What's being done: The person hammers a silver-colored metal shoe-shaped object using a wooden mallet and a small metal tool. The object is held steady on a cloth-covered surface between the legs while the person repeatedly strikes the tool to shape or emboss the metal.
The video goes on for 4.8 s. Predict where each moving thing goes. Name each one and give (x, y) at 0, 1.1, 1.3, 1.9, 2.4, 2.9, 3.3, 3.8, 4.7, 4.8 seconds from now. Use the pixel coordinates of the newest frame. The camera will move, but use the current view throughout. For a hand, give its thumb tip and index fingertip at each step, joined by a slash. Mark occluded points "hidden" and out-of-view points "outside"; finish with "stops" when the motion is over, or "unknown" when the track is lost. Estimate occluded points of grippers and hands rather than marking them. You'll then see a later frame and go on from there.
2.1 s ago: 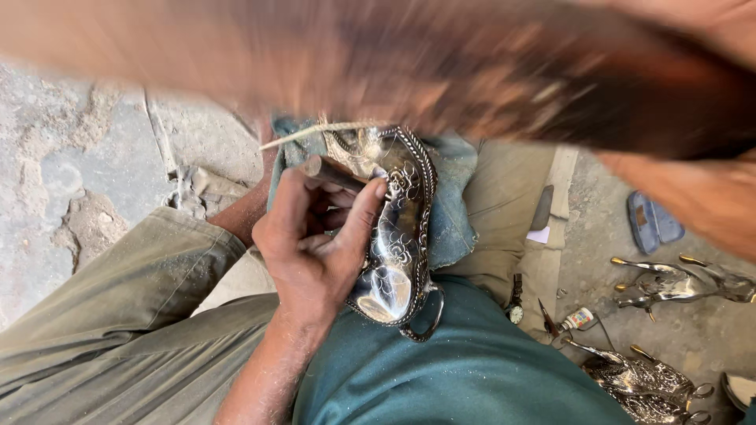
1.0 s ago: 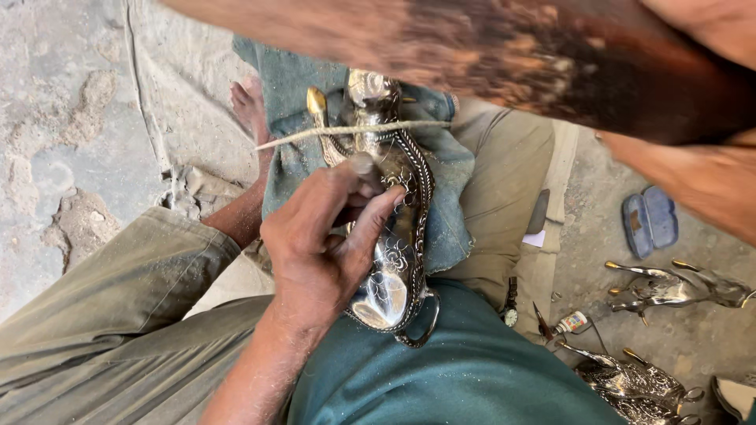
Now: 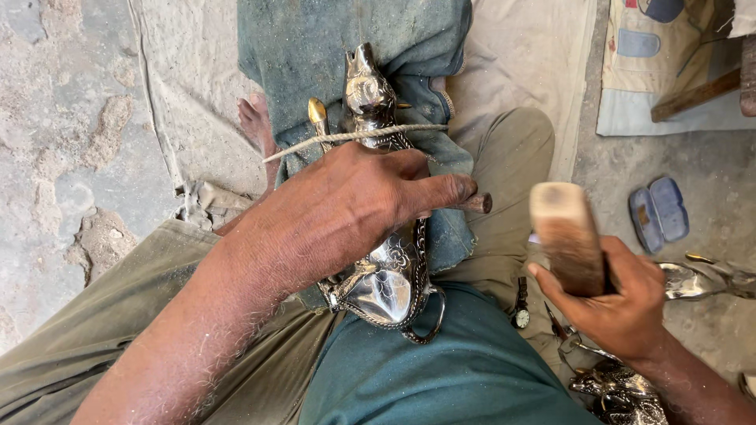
wooden mallet stick: (568, 236) (684, 195) (694, 177) (713, 87) (585, 29) (530, 84) (727, 96) (504, 196) (537, 188) (525, 186)
small metal chisel: (458, 203) (395, 160) (394, 161) (380, 180) (365, 164) (387, 156) (409, 143) (317, 128) (456, 148) (464, 154)
left hand: (396, 199)/(465, 178) (409, 190)/(393, 150) (404, 190)/(389, 144) (397, 198)/(379, 167) (391, 183)/(364, 153) (403, 180)/(382, 148) (410, 175)/(400, 130) (344, 159)/(320, 134) (413, 166)/(475, 127) (426, 169)/(485, 132)
right hand: (542, 272)/(571, 246) (668, 206)/(706, 153) (617, 209)/(621, 179) (615, 163)/(643, 148) (616, 125)/(616, 25) (620, 137)/(620, 72) (615, 154)/(611, 79) (490, 231)/(496, 212) (483, 237)/(492, 219) (485, 232)/(496, 218)

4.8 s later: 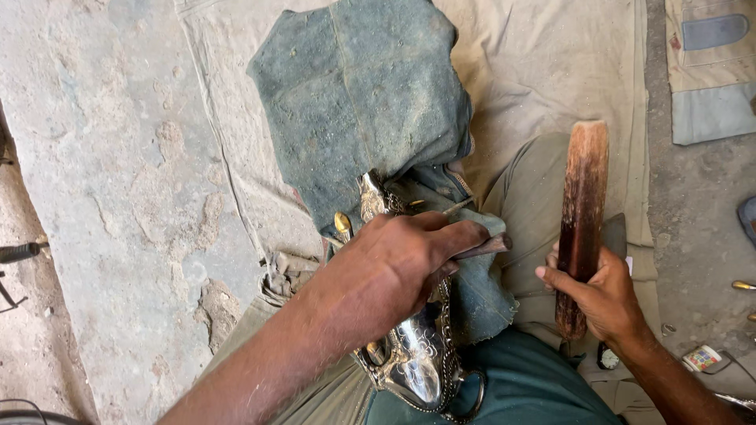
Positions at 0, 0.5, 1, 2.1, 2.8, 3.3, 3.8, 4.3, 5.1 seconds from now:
wooden mallet stick: (581, 222) (608, 293) (679, 267) (603, 209) (637, 244) (644, 267) (701, 305) (670, 245) (725, 305)
small metal chisel: (475, 249) (476, 259) (486, 258) (451, 215) (482, 245) (490, 249) (481, 241) (492, 252) (500, 263)
left hand: (442, 264)/(492, 228) (458, 268)/(501, 241) (432, 263)/(493, 239) (441, 250)/(447, 206) (446, 250)/(487, 230) (466, 261)/(498, 230) (456, 258)/(486, 218) (462, 248)/(499, 230) (473, 268)/(514, 246)
right hand: (542, 274)/(552, 258) (549, 325)/(566, 300) (576, 311)/(588, 293) (587, 286)/(602, 260) (587, 303)/(601, 284) (584, 314)/(598, 299) (595, 300)/(607, 294) (594, 309)/(609, 282) (603, 317)/(629, 305)

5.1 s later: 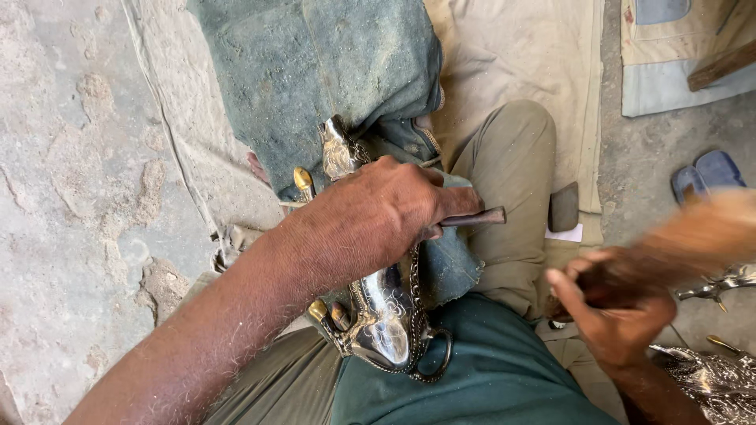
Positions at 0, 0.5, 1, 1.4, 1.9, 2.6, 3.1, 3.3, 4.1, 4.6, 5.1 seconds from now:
wooden mallet stick: (667, 257) (658, 217) (633, 154) (611, 238) (582, 226) (492, 93) (406, 136) (468, 152) (651, 150) (630, 215) (672, 202)
small metal chisel: (468, 218) (442, 190) (441, 195) (464, 214) (460, 195) (362, 190) (364, 208) (382, 211) (444, 208) (470, 230) (399, 193)
left hand: (441, 224)/(482, 201) (426, 216)/(452, 168) (426, 222)/(443, 179) (437, 213)/(480, 198) (435, 205)/(475, 179) (389, 215)/(360, 183) (390, 225)/(363, 217) (399, 228)/(376, 207) (423, 242)/(437, 200) (429, 223)/(464, 209) (400, 231)/(392, 187)
right hand: (560, 276)/(583, 263) (575, 264)/(598, 239) (564, 258)/(577, 223) (531, 288)/(544, 272) (519, 270)/(530, 258) (572, 137)/(559, 69) (537, 154)/(488, 86) (549, 157)/(516, 95) (571, 232)/(587, 201) (528, 268)/(550, 243) (592, 233)/(622, 188)

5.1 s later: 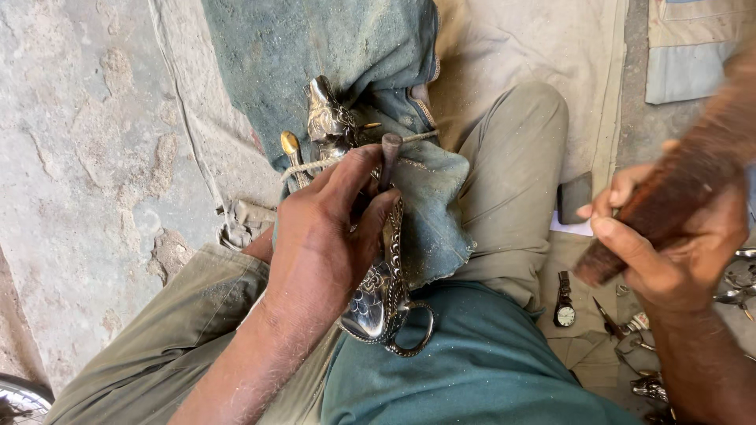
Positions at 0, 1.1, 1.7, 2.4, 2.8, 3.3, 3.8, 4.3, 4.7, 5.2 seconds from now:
wooden mallet stick: (683, 183) (570, 71) (410, 155) (566, 100) (609, 133) (599, 210) (629, 203) (574, 114) (505, 146) (478, 132)
small metal chisel: (387, 163) (337, 209) (349, 209) (405, 179) (436, 191) (465, 220) (464, 209) (400, 167) (401, 177) (392, 175)
left hand: (389, 202)/(380, 155) (369, 213)/(345, 199) (379, 216)/(352, 218) (405, 216)/(400, 172) (418, 220)/(432, 179) (434, 205)/(469, 198) (411, 208)/(462, 191) (398, 205)/(400, 154) (398, 211)/(394, 161) (392, 215)/(383, 168)
right hand: (594, 216)/(629, 168) (541, 141)/(521, 51) (558, 159)/(504, 70) (560, 177)/(553, 107) (557, 220)/(580, 161) (521, 258)/(541, 242) (507, 243)/(529, 225) (562, 208)/(578, 147) (562, 180)/(560, 123) (549, 168)/(525, 98)

